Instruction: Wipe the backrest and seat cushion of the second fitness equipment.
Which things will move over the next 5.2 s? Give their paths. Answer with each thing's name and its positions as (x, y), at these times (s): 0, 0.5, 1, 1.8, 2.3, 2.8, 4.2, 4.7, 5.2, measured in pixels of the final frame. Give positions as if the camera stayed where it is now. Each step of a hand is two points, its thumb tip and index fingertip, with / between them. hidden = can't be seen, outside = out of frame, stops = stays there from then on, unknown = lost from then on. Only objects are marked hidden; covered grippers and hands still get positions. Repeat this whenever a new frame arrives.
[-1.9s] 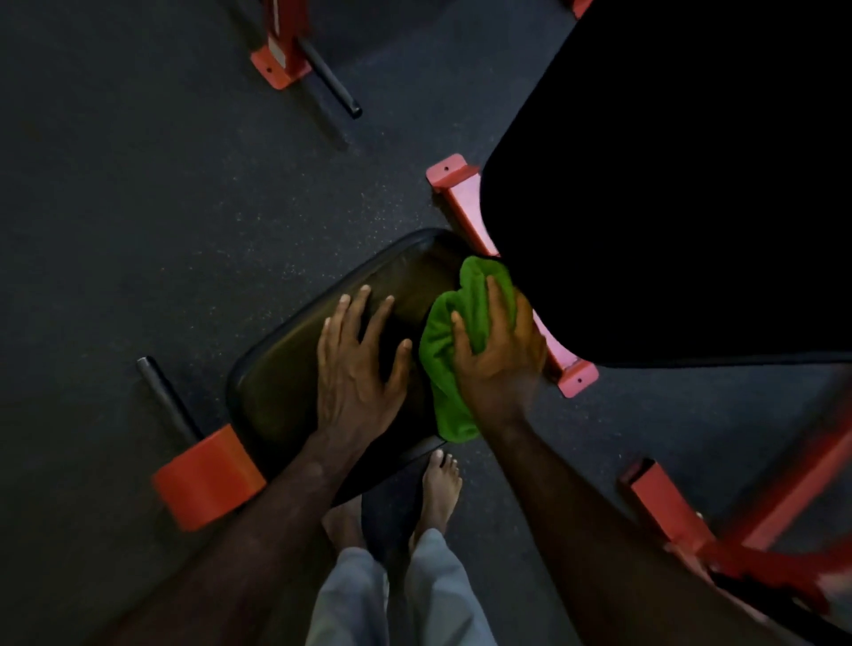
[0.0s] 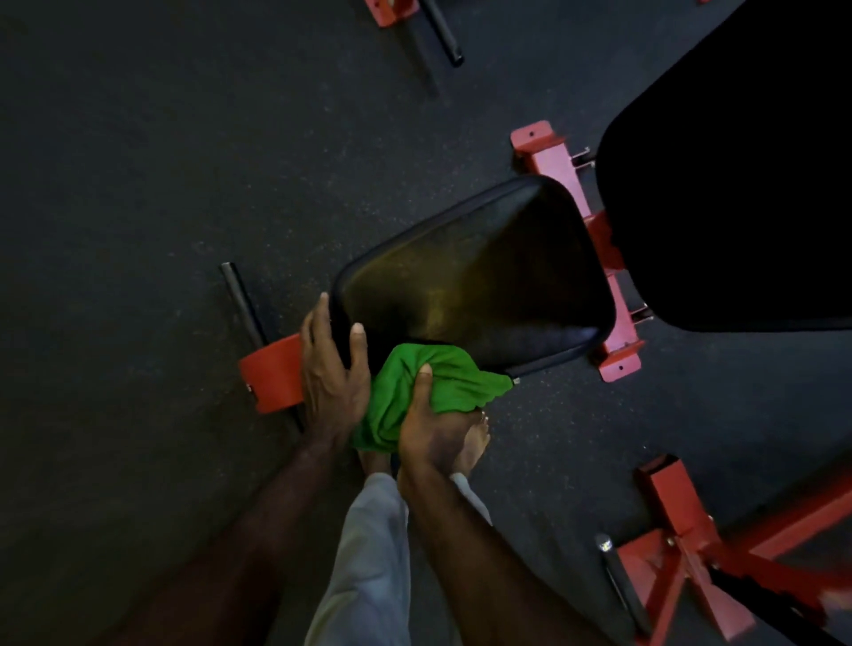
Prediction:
green cleaning cloth: (423, 386) (374, 337) (395, 286) (386, 293) (425, 252) (409, 280) (528, 208) (547, 246) (566, 279)
left hand: (356, 325)/(325, 297) (315, 341)/(328, 335) (303, 332)/(318, 325) (306, 319)/(312, 306) (329, 297)/(320, 281) (358, 280)/(337, 265) (445, 236)/(423, 216) (470, 277)/(450, 236) (488, 325)/(477, 279)
right hand: (434, 367)/(478, 387) (347, 391)/(351, 309) (376, 297)/(381, 228) (376, 304)/(380, 238) (393, 252)/(423, 203) (396, 301)/(388, 241) (513, 201)/(557, 171) (535, 245)/(582, 219) (550, 279)/(599, 260)

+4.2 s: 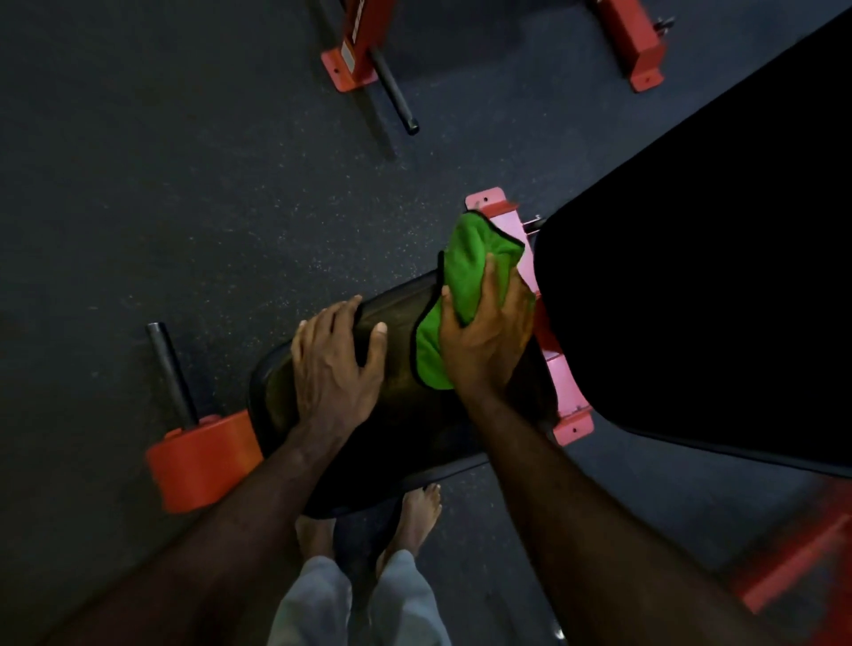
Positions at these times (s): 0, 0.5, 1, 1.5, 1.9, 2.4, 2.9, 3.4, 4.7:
green cleaning cloth: (466, 296) (485, 334) (506, 368) (506, 420) (408, 406) (370, 374) (271, 414) (280, 461) (370, 417)
left hand: (376, 326)/(355, 301) (402, 371)/(382, 325) (420, 422)/(411, 370) (399, 437)/(386, 385) (319, 431)/(273, 388) (245, 469)/(252, 439) (287, 483)/(275, 461) (251, 524)/(276, 490) (303, 406)/(263, 376)
right hand: (449, 288)/(494, 260) (473, 334)/(520, 308) (488, 369)/(538, 349) (474, 412)/(547, 435) (376, 422)/(424, 365) (332, 389)/(363, 330) (270, 456)/(231, 405) (300, 479)/(253, 443) (387, 444)/(368, 382)

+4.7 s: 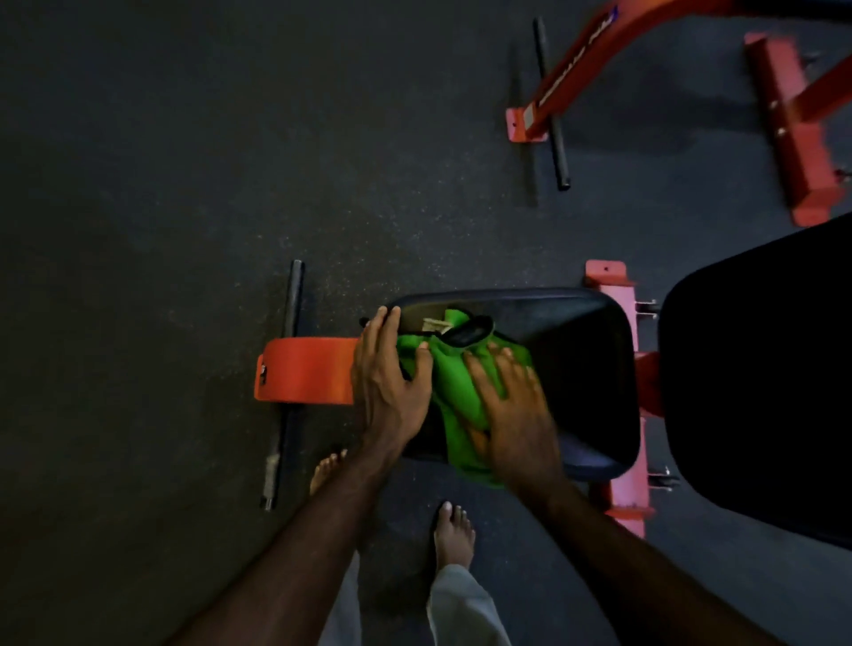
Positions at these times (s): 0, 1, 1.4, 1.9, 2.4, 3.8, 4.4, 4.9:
green cleaning cloth: (462, 386) (545, 336) (564, 364) (587, 426) (407, 395) (463, 329) (496, 347) (594, 372)
left hand: (422, 345)/(394, 313) (472, 322)/(454, 290) (487, 337)/(475, 298) (465, 346)/(458, 301) (379, 322)/(379, 303) (418, 325)/(406, 293) (431, 327)/(409, 291) (432, 330)/(413, 292)
right hand: (465, 418)/(474, 354) (518, 342)/(551, 301) (548, 392)/(589, 347) (548, 435)/(613, 456) (330, 442)/(388, 389) (446, 353)/(472, 296) (466, 367)/(499, 320) (573, 384)/(621, 371)

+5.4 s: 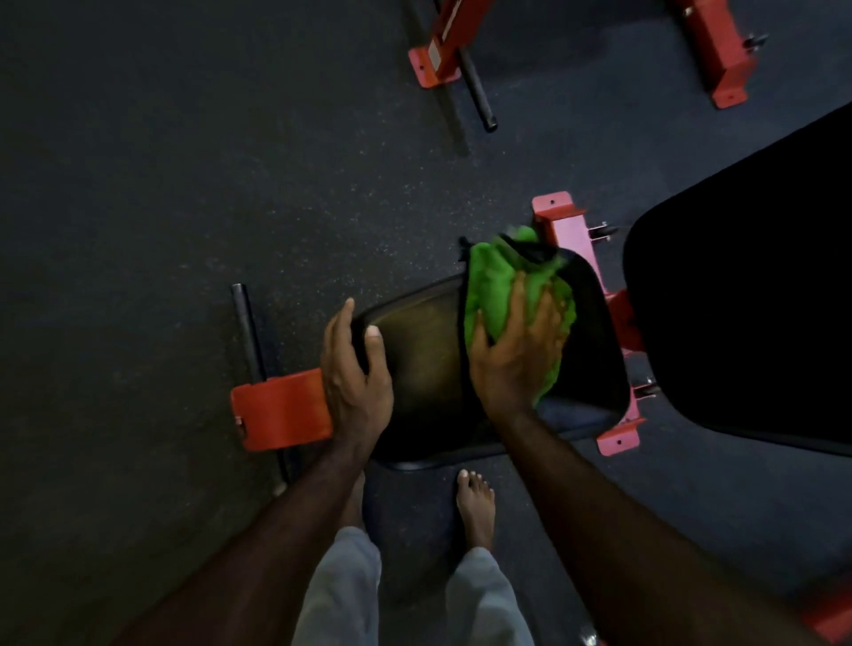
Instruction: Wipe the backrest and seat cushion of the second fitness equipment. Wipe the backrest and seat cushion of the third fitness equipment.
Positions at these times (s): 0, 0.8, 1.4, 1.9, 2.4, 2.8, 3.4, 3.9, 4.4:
green cleaning cloth: (515, 309) (411, 408) (556, 434) (603, 496) hidden hidden hidden hidden hidden
left hand: (369, 329)/(351, 304) (343, 361)/(332, 349) (428, 384)/(365, 359) (513, 507)/(514, 499) unknown
right hand: (480, 320)/(521, 281) (401, 465)/(362, 426) (594, 474)/(544, 450) (643, 540)/(612, 468) unknown

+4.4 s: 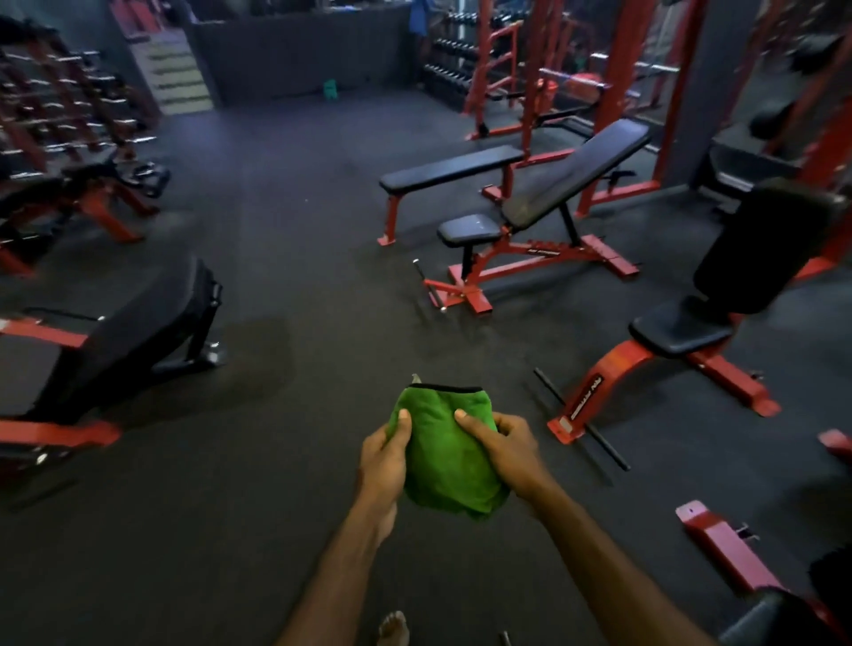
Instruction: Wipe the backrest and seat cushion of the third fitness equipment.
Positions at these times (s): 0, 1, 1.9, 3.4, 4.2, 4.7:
green cleaning cloth: (446, 449) (635, 277) (766, 186) (809, 199) (803, 196) (788, 194)
left hand: (410, 415)/(427, 419) (632, 253)/(639, 259) (773, 165)/(782, 166) (795, 180)/(783, 178) (758, 175)/(750, 190) (745, 186)/(752, 190)
right hand: (459, 415)/(458, 431) (645, 264)/(648, 270) (772, 180)/(801, 163) (789, 192)/(798, 178) (775, 183)/(776, 175) (768, 183)/(760, 178)

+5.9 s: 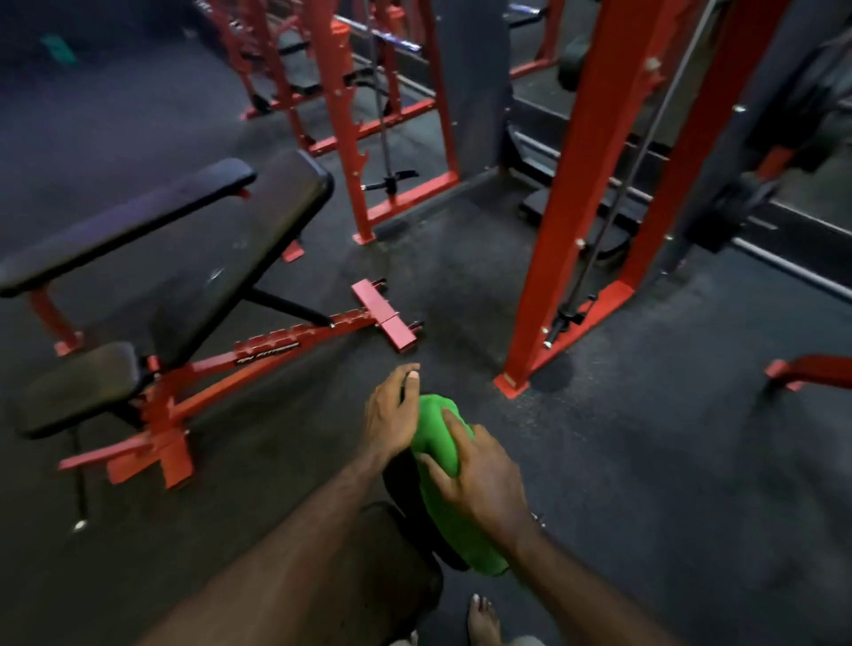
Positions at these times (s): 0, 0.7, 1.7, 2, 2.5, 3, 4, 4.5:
green cleaning cloth: (455, 480) (472, 502) (475, 506) (475, 512) (490, 522) (484, 531) (481, 560) hidden
left hand: (412, 377)/(418, 372) (406, 416)/(419, 397) (469, 481)/(478, 448) (486, 493)/(488, 465) (497, 513)/(494, 475) (517, 515)/(498, 497) (518, 515)/(507, 500) (518, 515)/(506, 503)
right hand: (425, 459)/(446, 409) (449, 488)/(496, 452) (466, 498)/(515, 473) (494, 498)/(513, 482) (516, 525)/(503, 513) (512, 529)/(498, 530) (502, 538)/(486, 540) unknown

